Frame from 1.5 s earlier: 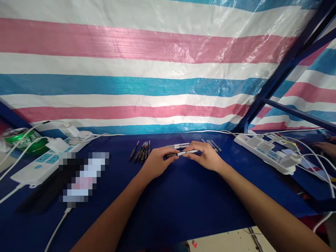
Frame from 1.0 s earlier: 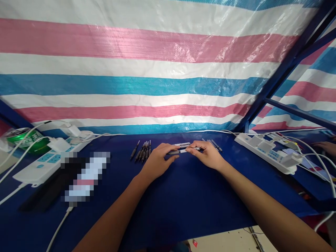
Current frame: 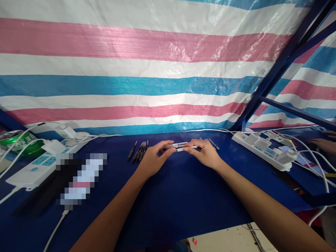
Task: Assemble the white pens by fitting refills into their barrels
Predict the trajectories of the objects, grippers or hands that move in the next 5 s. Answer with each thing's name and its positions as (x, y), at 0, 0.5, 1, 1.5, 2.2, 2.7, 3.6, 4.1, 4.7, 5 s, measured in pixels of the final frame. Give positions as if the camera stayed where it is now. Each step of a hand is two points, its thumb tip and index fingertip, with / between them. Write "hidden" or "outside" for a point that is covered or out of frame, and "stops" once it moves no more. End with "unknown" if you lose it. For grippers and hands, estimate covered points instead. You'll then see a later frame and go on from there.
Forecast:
black pen grip with refill: (146, 148) (146, 148) (146, 148) (146, 148) hidden hidden (150, 145) (150, 147) (163, 140) (170, 147)
translucent pen barrel: (206, 141) (206, 141) (206, 141) (206, 141) (206, 141) (206, 141) (200, 141) (199, 143) (194, 146) (193, 140)
left hand: (174, 151)/(175, 144) (170, 152)/(172, 148) (165, 151)/(168, 150) (165, 150)/(167, 148) (164, 148)/(165, 145) (159, 148)/(158, 143) (150, 148)/(149, 145) (151, 149)/(150, 148) (161, 144)/(164, 140) (170, 149)/(175, 146)
right hand: (185, 149)/(183, 150) (185, 150)/(184, 147) (185, 152)/(182, 145) (186, 149)/(184, 144) (185, 148)/(184, 143) (185, 150)/(181, 140) (198, 143)/(199, 139) (199, 144)/(198, 144) (194, 146)/(196, 147) (193, 141)/(192, 142)

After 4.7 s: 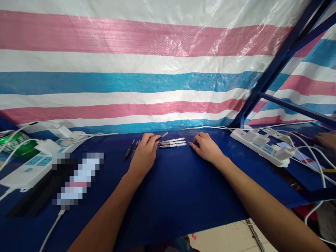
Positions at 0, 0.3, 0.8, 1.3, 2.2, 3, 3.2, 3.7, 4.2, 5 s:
black pen grip with refill: (159, 139) (166, 145) (168, 148) (167, 153) (165, 150) (167, 153) (167, 154) (167, 156) (165, 151) (168, 144)
translucent pen barrel: (192, 144) (190, 138) (184, 146) (182, 150) (184, 147) (185, 148) (184, 149) (183, 151) (181, 148) (183, 144)
left hand: (158, 142)/(162, 138) (167, 148)/(173, 145) (169, 151)/(176, 150) (172, 155)/(176, 142) (171, 153)/(170, 147) (172, 155)/(175, 151) (172, 155)/(176, 150) (174, 157)/(178, 153) (171, 152)/(173, 148) (173, 140)/(172, 148)
right hand: (192, 144)/(194, 145) (191, 139)/(190, 140) (182, 149)/(180, 147) (180, 151)/(177, 150) (180, 147)/(182, 153) (180, 149)/(182, 157) (179, 151)/(178, 152) (178, 151)/(181, 159) (181, 151)/(181, 151) (181, 147)/(180, 147)

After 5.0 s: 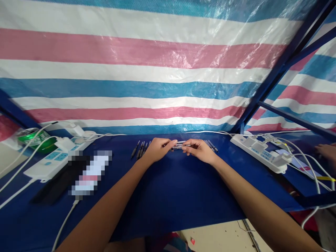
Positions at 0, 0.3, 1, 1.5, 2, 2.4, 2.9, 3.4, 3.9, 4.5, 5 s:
black pen grip with refill: (171, 146) (169, 134) (167, 147) (167, 148) (168, 148) stops
translucent pen barrel: (185, 146) (184, 133) (185, 147) (185, 148) (186, 148) (186, 148) (185, 151) (185, 148) (185, 149) stops
left hand: (176, 142)/(174, 149) (174, 129)/(174, 137) (172, 145)/(170, 152) (174, 148)/(174, 149) (174, 148)/(175, 144) (176, 150)/(176, 143) (176, 150)/(176, 150) (176, 153)/(175, 146) (175, 152)/(175, 147) stops
right hand: (183, 149)/(182, 149) (183, 135)/(182, 134) (186, 151)/(183, 148) (187, 152)/(184, 148) (187, 148)/(187, 151) (188, 148)/(186, 149) (186, 153)/(184, 152) (186, 152)/(185, 148) (186, 153)/(185, 149) (185, 153)/(184, 150) (184, 155)/(182, 152)

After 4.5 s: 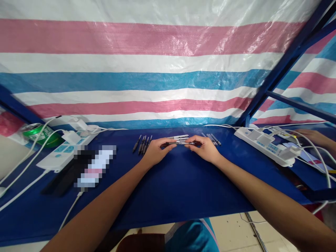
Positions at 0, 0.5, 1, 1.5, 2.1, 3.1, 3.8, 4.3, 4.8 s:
left hand: (176, 146)/(177, 142) (177, 148)/(177, 143) (177, 146)/(178, 143) (177, 146)/(177, 142) (176, 144)/(178, 146) (176, 144)/(179, 143) (175, 145)/(175, 142) (170, 145)/(170, 139) (158, 135)/(153, 136)

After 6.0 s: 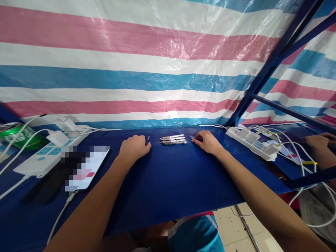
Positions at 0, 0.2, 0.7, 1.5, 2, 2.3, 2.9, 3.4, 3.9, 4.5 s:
black pen grip with refill: (147, 142) (149, 142) (160, 139) (170, 139) (176, 139) (175, 140) (178, 144) (178, 144) (176, 144) (177, 147)
translucent pen barrel: (194, 139) (194, 139) (196, 137) (197, 134) (201, 132) (199, 134) (195, 140) (194, 141) (192, 142) (191, 144)
left hand: (149, 143)/(144, 145) (150, 143)/(146, 146) (160, 140)/(156, 143) (172, 145)/(174, 144) (174, 144)/(178, 142) (173, 144)/(175, 141) (176, 147)/(179, 146) (175, 148)/(179, 145) (175, 147)/(179, 145) (178, 148)/(181, 148)
right hand: (192, 141)/(195, 140) (192, 139)/(196, 141) (193, 137)/(194, 139) (196, 132)/(196, 131) (195, 133)/(192, 130) (191, 139)/(185, 132) (187, 145)/(184, 142) (187, 146)/(183, 143) (186, 146)/(184, 144) (185, 149)/(182, 147)

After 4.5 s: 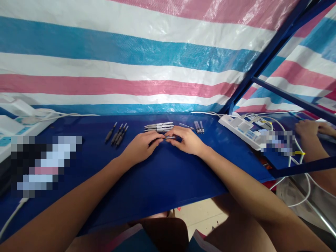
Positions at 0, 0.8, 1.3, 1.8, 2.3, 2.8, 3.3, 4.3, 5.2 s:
black pen grip with refill: (158, 139) (156, 142) (155, 141) (153, 140) (153, 139) (151, 138) stops
left hand: (162, 139)/(166, 139) (164, 145)/(165, 141) (164, 143)/(163, 139) (163, 142)/(163, 137) (162, 142)/(162, 136) (159, 140)/(160, 134) (152, 136)/(155, 127) (146, 130)/(149, 129) (126, 131)/(117, 128)
right hand: (170, 141)/(166, 138) (166, 140)/(166, 140) (167, 141)/(170, 143) (168, 141)/(169, 139) (169, 142)/(168, 138) (168, 141)/(168, 139) (171, 136)/(169, 129) (173, 135)/(172, 130) (186, 127)/(187, 128)

